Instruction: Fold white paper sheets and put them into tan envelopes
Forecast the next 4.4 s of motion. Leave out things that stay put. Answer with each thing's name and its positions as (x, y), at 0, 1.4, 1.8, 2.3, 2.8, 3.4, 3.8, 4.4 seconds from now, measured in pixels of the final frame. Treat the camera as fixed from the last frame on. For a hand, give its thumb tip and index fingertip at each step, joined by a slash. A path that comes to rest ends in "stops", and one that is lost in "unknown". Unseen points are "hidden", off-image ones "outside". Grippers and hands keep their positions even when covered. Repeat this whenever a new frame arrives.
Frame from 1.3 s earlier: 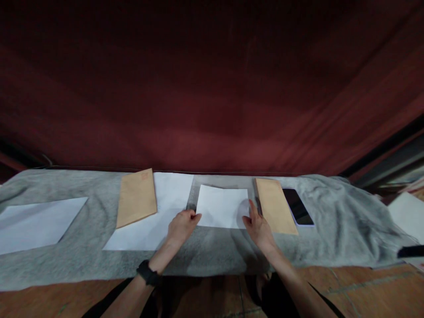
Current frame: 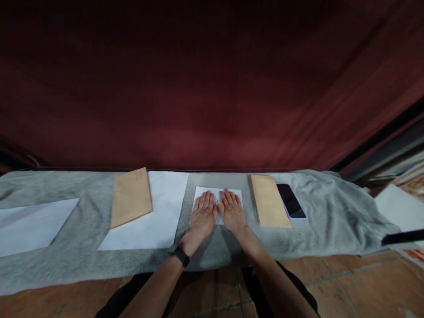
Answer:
left hand: (213, 209)/(212, 196) (207, 211)/(201, 198) (199, 207)/(196, 197) (195, 212)/(198, 198) (200, 207)/(201, 197) (214, 206)/(211, 194) (209, 206)/(202, 194) (200, 203)/(197, 189)
right hand: (220, 203)/(221, 193) (225, 210)/(230, 197) (230, 208)/(237, 196) (215, 217)/(216, 203) (223, 210)/(224, 199) (224, 203)/(227, 192) (229, 204)/(237, 193) (211, 224)/(215, 205)

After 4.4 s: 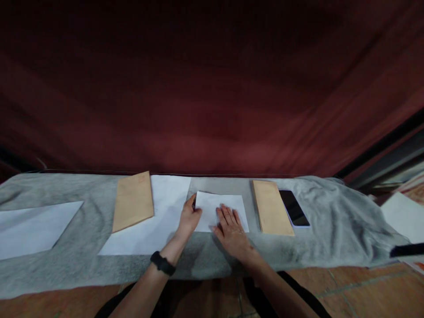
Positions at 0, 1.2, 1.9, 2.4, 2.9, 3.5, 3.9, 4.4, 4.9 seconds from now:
left hand: (201, 208)/(199, 194) (201, 213)/(197, 192) (198, 218)/(200, 203) (221, 219)/(218, 206) (217, 217)/(216, 204) (217, 216)/(215, 203) (213, 214)/(210, 202) (221, 219)/(221, 206) (214, 219)/(215, 205)
right hand: (213, 230)/(217, 211) (245, 218)/(246, 204) (219, 222)/(220, 208) (226, 218)/(223, 206) (228, 213)/(232, 201) (226, 217)/(227, 205) (226, 214)/(229, 202) (230, 213)/(235, 201) (224, 215)/(225, 204)

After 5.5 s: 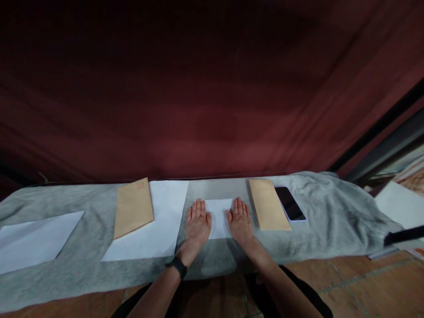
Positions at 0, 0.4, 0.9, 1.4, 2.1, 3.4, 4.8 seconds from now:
left hand: (206, 215)/(202, 203) (213, 224)/(216, 208) (209, 223)/(205, 209) (214, 217)/(215, 205) (214, 239)/(218, 220) (197, 213)/(193, 195) (211, 215)/(212, 203)
right hand: (229, 211)/(235, 201) (217, 222)/(217, 209) (228, 220)/(234, 206) (218, 213)/(218, 203) (231, 210)/(234, 199) (237, 210)/(238, 216) (218, 213)/(219, 203)

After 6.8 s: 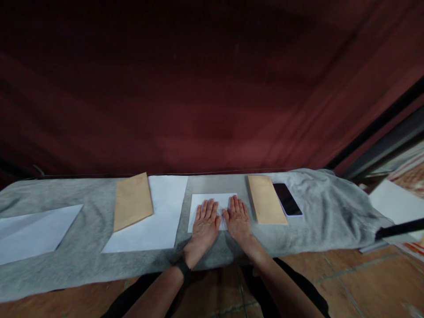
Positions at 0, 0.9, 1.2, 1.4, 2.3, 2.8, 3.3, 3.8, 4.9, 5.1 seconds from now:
left hand: (217, 217)/(216, 204) (212, 218)/(212, 204) (208, 216)/(204, 203) (209, 216)/(204, 202) (209, 215)/(204, 204) (208, 218)/(205, 206) (209, 217)/(206, 206) (210, 218)/(208, 206) (217, 219)/(214, 208) (215, 211)/(212, 201)
right hand: (225, 211)/(232, 199) (221, 211)/(223, 199) (225, 209)/(228, 197) (226, 209)/(230, 197) (225, 209)/(231, 197) (225, 209)/(231, 197) (225, 210)/(231, 197) (227, 209)/(231, 197) (225, 223)/(227, 208) (225, 223)/(228, 209)

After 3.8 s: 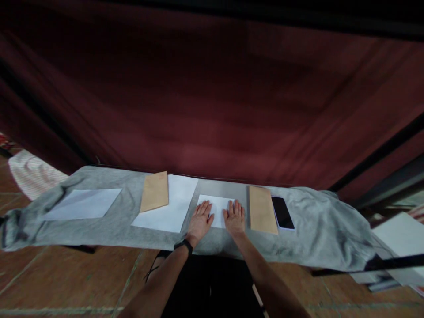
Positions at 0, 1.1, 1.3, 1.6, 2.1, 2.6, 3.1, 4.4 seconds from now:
left hand: (212, 216)/(212, 207) (217, 218)/(216, 209) (217, 211)/(216, 203) (211, 210)/(210, 201) (210, 207)/(207, 199) (215, 204)/(217, 197) (218, 193)/(219, 193) (214, 219)/(212, 209)
right hand: (227, 211)/(232, 202) (223, 223)/(227, 211) (224, 223)/(227, 212) (219, 215)/(220, 207) (225, 210)/(229, 201) (224, 233)/(224, 220) (232, 232)/(229, 219) (220, 212)/(220, 204)

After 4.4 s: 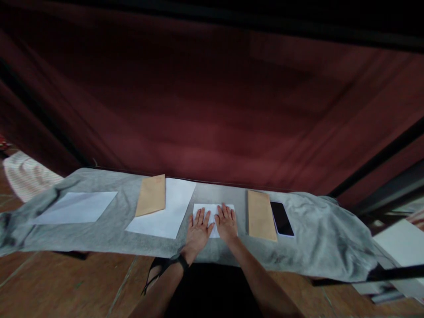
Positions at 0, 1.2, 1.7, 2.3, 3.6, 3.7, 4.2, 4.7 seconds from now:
left hand: (211, 224)/(210, 213) (214, 227)/(214, 215) (213, 221)/(214, 212) (208, 224)/(202, 212) (212, 239)/(215, 226) (212, 239)/(215, 226) (214, 240)/(217, 227) (213, 236)/(216, 224)
right hand: (218, 217)/(218, 208) (228, 224)/(228, 216) (218, 218)/(219, 208) (220, 216)/(226, 206) (216, 232)/(215, 222) (212, 228)/(210, 219) (215, 221)/(215, 211) (216, 247)/(214, 234)

